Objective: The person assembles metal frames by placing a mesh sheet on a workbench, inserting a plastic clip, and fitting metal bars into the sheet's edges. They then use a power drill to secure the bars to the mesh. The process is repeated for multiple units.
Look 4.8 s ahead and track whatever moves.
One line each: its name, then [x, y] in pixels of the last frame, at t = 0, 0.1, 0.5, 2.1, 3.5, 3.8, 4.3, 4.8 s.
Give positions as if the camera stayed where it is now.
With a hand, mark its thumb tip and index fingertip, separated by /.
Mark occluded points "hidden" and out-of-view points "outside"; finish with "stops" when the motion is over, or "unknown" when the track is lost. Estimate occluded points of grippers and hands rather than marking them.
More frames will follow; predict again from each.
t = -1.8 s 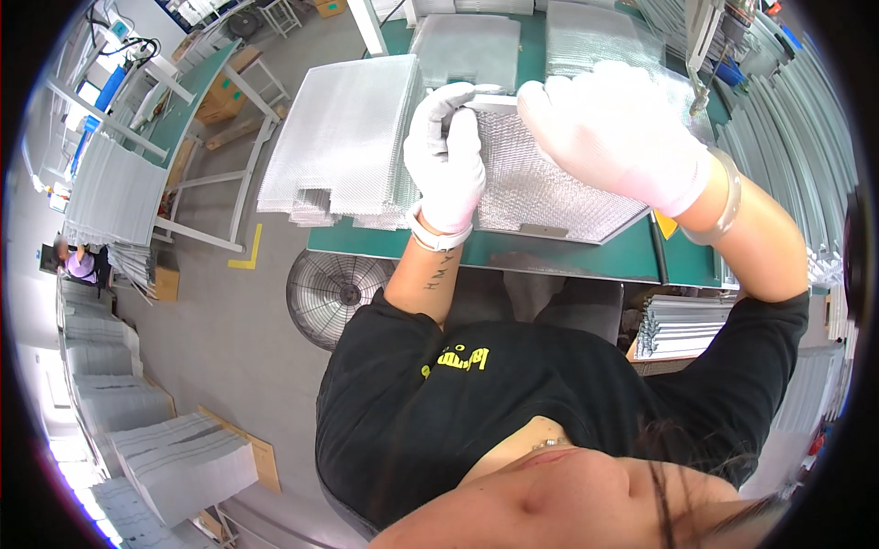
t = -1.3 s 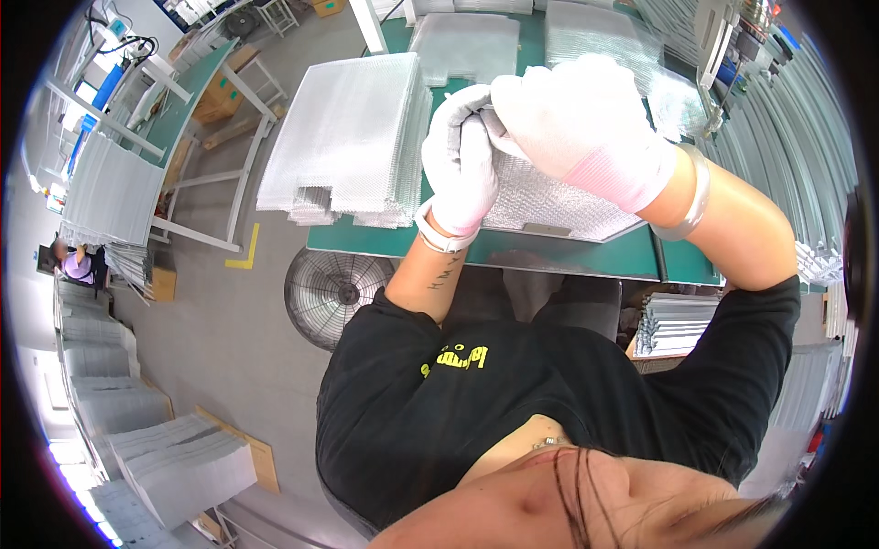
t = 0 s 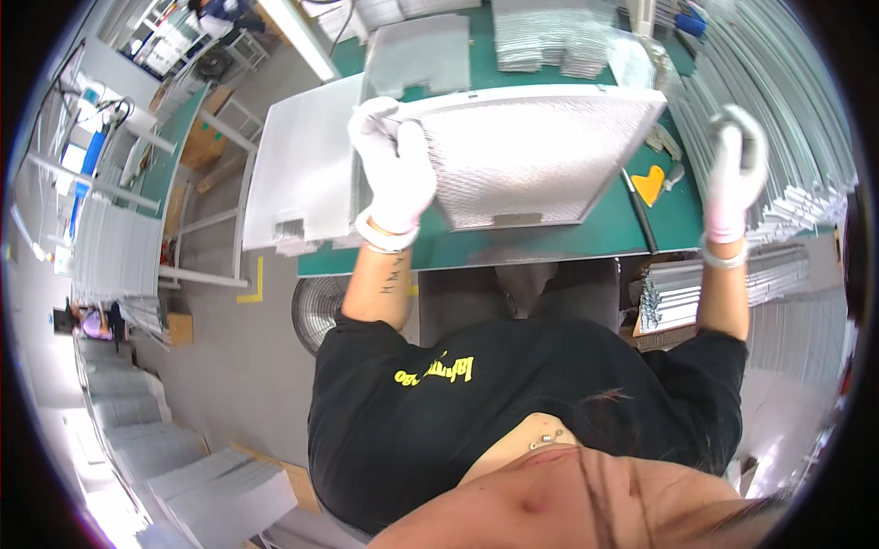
metal-framed mesh filter panel: [529, 154] [515, 127] [508, 146] [517, 145] [478, 147] [514, 143] stops
small black-handled hammer: [637, 206] [637, 206] [684, 190] [645, 215] stops
power drill with gray screw feeder: [650, 19] [650, 19] [650, 19] [661, 45] [655, 40] [697, 59] [695, 60] [677, 45]
left hand: [404, 124]/[387, 96] [411, 56]/[403, 22] [619, 177]/[645, 145] [636, 157]/[625, 150] [630, 171]/[633, 162] [632, 169]/[635, 154] [633, 173]/[643, 156] [629, 172]/[643, 155]
right hand: [696, 130]/[705, 104] [643, 198]/[651, 174] [674, 215]/[679, 185] unknown

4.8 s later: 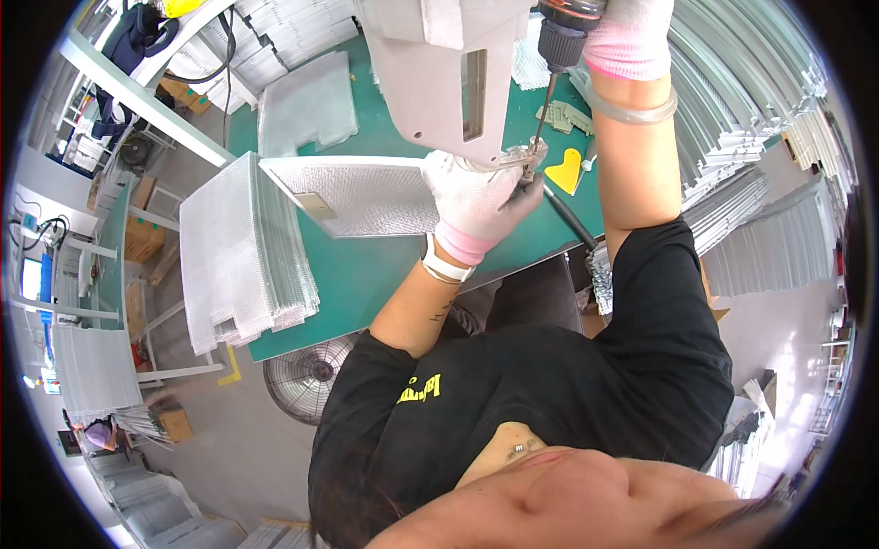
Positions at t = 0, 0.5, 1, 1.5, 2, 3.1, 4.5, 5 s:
metal-framed mesh filter panel: [391, 196] [357, 222] [380, 224] [401, 227] [442, 281] [523, 328] [486, 315] [602, 139]
power drill with gray screw feeder: [488, 58] [426, 92] [444, 143] [517, 67] [494, 82] [430, 225] hidden outside
left hand: [528, 180]/[537, 158] [526, 172]/[529, 166] [535, 180]/[528, 167] [500, 288]/[493, 274] [414, 269]/[387, 235] [505, 326]/[502, 301] [471, 287]/[453, 262] [287, 276]/[268, 258]

